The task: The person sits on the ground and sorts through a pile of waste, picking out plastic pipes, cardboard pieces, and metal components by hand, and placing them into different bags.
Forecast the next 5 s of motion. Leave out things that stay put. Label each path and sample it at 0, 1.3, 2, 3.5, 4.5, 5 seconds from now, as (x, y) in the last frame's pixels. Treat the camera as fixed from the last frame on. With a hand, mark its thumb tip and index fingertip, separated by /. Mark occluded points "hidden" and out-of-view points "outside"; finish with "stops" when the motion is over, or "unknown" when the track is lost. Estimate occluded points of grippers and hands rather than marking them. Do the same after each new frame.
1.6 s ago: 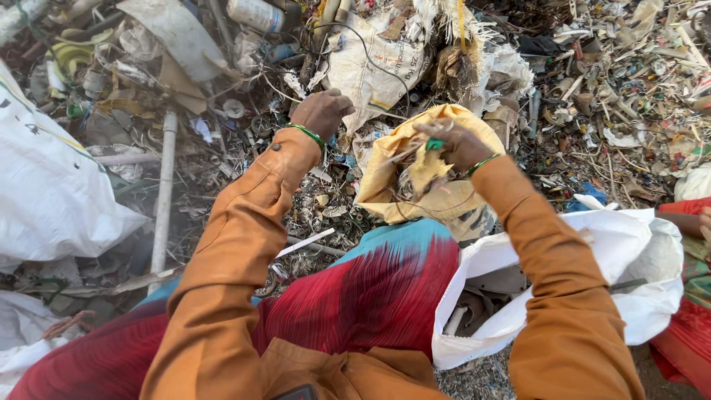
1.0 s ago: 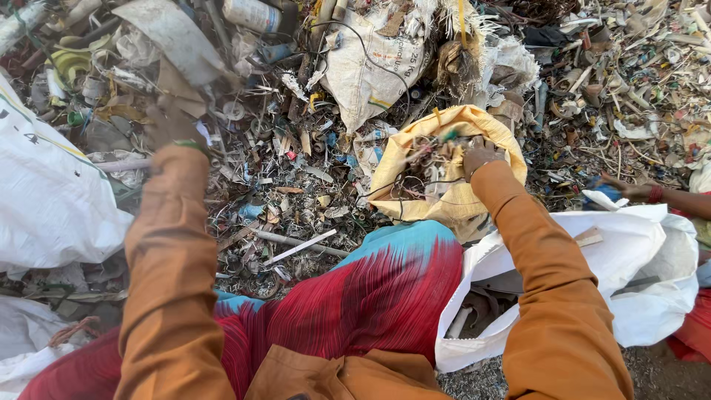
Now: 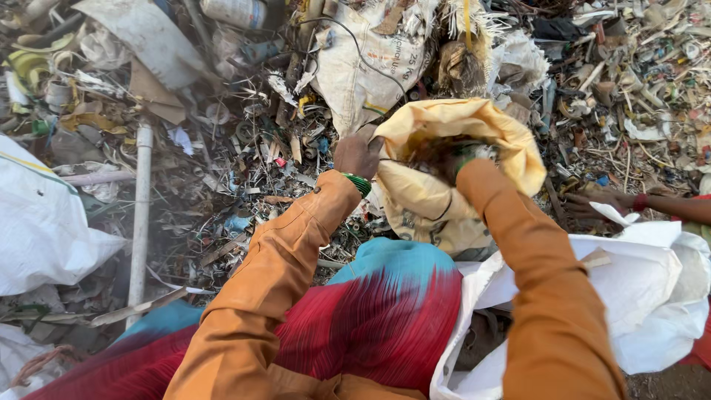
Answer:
yellow woven sack: (458, 172) (448, 213) stops
short grey pipe: (331, 263) (331, 263) (248, 297) (297, 293) (313, 270) (336, 262)
left hand: (380, 137)/(375, 138) (246, 283)/(240, 278) (226, 274)/(223, 268) (196, 306)/(193, 289) (213, 299)/(206, 286) (215, 291)/(209, 280)
right hand: (452, 176)/(442, 167) (296, 294)/(282, 268) (249, 296)/(252, 295) (325, 299)/(308, 290) (310, 279)/(304, 282) (338, 288)/(332, 292)

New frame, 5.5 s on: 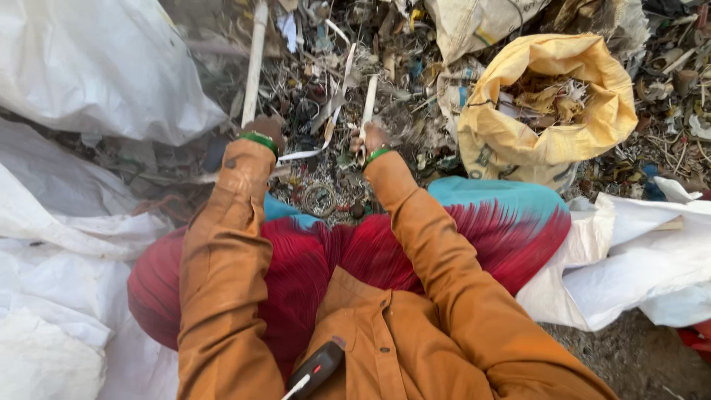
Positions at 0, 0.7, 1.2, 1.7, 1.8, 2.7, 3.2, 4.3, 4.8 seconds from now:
short grey pipe: (368, 111) (408, 91) hidden hidden hidden (444, 156) (423, 153) (403, 173) (372, 177)
left hand: (279, 140)/(276, 132) (280, 144)/(277, 134) (275, 148)/(274, 138) (275, 145)/(274, 139) (274, 146)/(274, 140) (295, 151)/(298, 141) (297, 156)/(296, 140) (293, 151)/(296, 142) (292, 148)/(294, 139)
right hand: (370, 130)/(359, 134) (414, 122)/(411, 116) (443, 168)/(434, 163) (458, 205)/(453, 197) (450, 190)/(444, 181) (484, 165)/(475, 156) (453, 171)/(456, 162) (424, 181)/(422, 173) (408, 175)/(416, 174)

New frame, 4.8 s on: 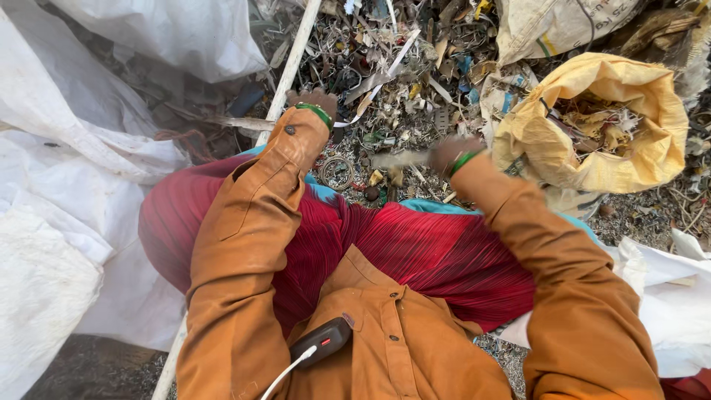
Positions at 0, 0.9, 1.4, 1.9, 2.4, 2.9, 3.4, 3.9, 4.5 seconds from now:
short grey pipe: (407, 159) (460, 91) (390, 172) (420, 72) stops
left hand: (328, 111)/(331, 102) (319, 116)/(322, 111) (317, 120)/(319, 113) (313, 118)/(313, 116) (312, 131)/(313, 129) (327, 134)/(328, 122) (333, 139)/(336, 129) stops
right hand: (443, 164)/(451, 165) (489, 120)/(484, 92) (407, 165)/(405, 164) (402, 125)/(400, 121) (367, 148)/(366, 150) (382, 143)/(380, 143) (393, 143)/(399, 148) (406, 151)/(408, 150) (394, 154)/(395, 149)

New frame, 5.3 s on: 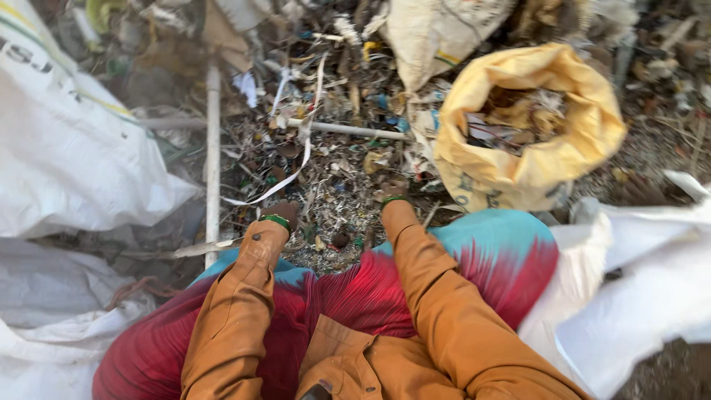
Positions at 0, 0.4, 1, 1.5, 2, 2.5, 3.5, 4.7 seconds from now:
left hand: (291, 216)/(293, 212) (297, 205)/(300, 191) (287, 214)/(289, 198) (286, 224)/(277, 211) (307, 177)/(269, 172) (271, 166)/(240, 176) (234, 130)/(225, 121) (220, 57)/(213, 60)
right hand: (376, 170)/(383, 170) (485, 127)/(491, 114) (621, 246)/(631, 231) (340, 229)/(335, 201) (327, 202)/(316, 177) (326, 202)/(319, 180) (338, 195)/(330, 172) (334, 109)/(336, 115)

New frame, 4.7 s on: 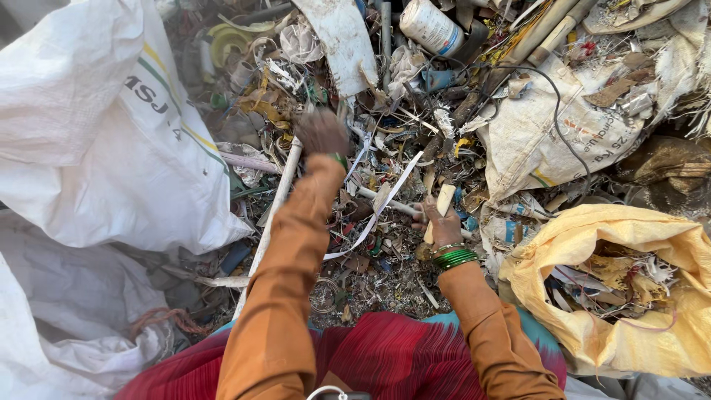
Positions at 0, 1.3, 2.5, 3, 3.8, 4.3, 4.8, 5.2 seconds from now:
brown cardboard piece: hidden (429, 223) (403, 200) outside hidden hidden hidden hidden
curved off-white sheet: (342, 39) (346, 37) (410, 168) outside outside hidden hidden hidden
short cream pipe piece: (439, 213) (451, 205) (466, 220) outside hidden hidden hidden hidden
left hand: (337, 122)/(330, 122) (356, 89)/(332, 77) (360, 250)/(354, 239) (373, 298)/(386, 282) (344, 290)/(349, 269) (338, 293)/(342, 271) (340, 288)/(338, 272) (328, 292)/(327, 277)
right hand: (427, 198)/(425, 201) (430, 207)/(435, 200) (447, 217)/(468, 205) outside outside outside outside (404, 305)/(410, 284)

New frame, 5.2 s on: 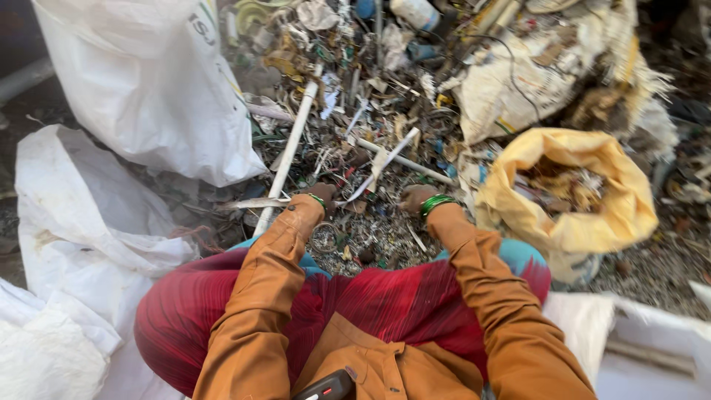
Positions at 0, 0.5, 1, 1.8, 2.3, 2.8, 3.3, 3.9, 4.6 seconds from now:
small white pipe fitting: hidden hidden hidden (390, 148) (387, 148) (393, 135) (406, 123) (405, 126) (411, 127)
stained cream pipe tee fitting: hidden hidden hidden hidden hidden (380, 158) (394, 126) (394, 129) (402, 129)
bluish-white paper scrap: (330, 100) (330, 100) (330, 100) (330, 100) (330, 100) (330, 100) (330, 100) (360, 72) hidden
left hand: (333, 206)/(331, 197) (290, 133)/(291, 124) (327, 120)/(309, 108) (365, 138)/(365, 130) (300, 105)/(295, 115) (372, 163)/(377, 169) (315, 129)/(313, 118) (348, 99)/(346, 93) (349, 93)/(341, 95)
right hand: (400, 207)/(405, 194) (374, 173)/(375, 156) (380, 179)/(376, 161) (391, 133)/(387, 135) (383, 136)/(379, 141) (385, 138)/(396, 132) (405, 110)/(394, 108) (402, 114)/(391, 109) (408, 114)/(398, 111)

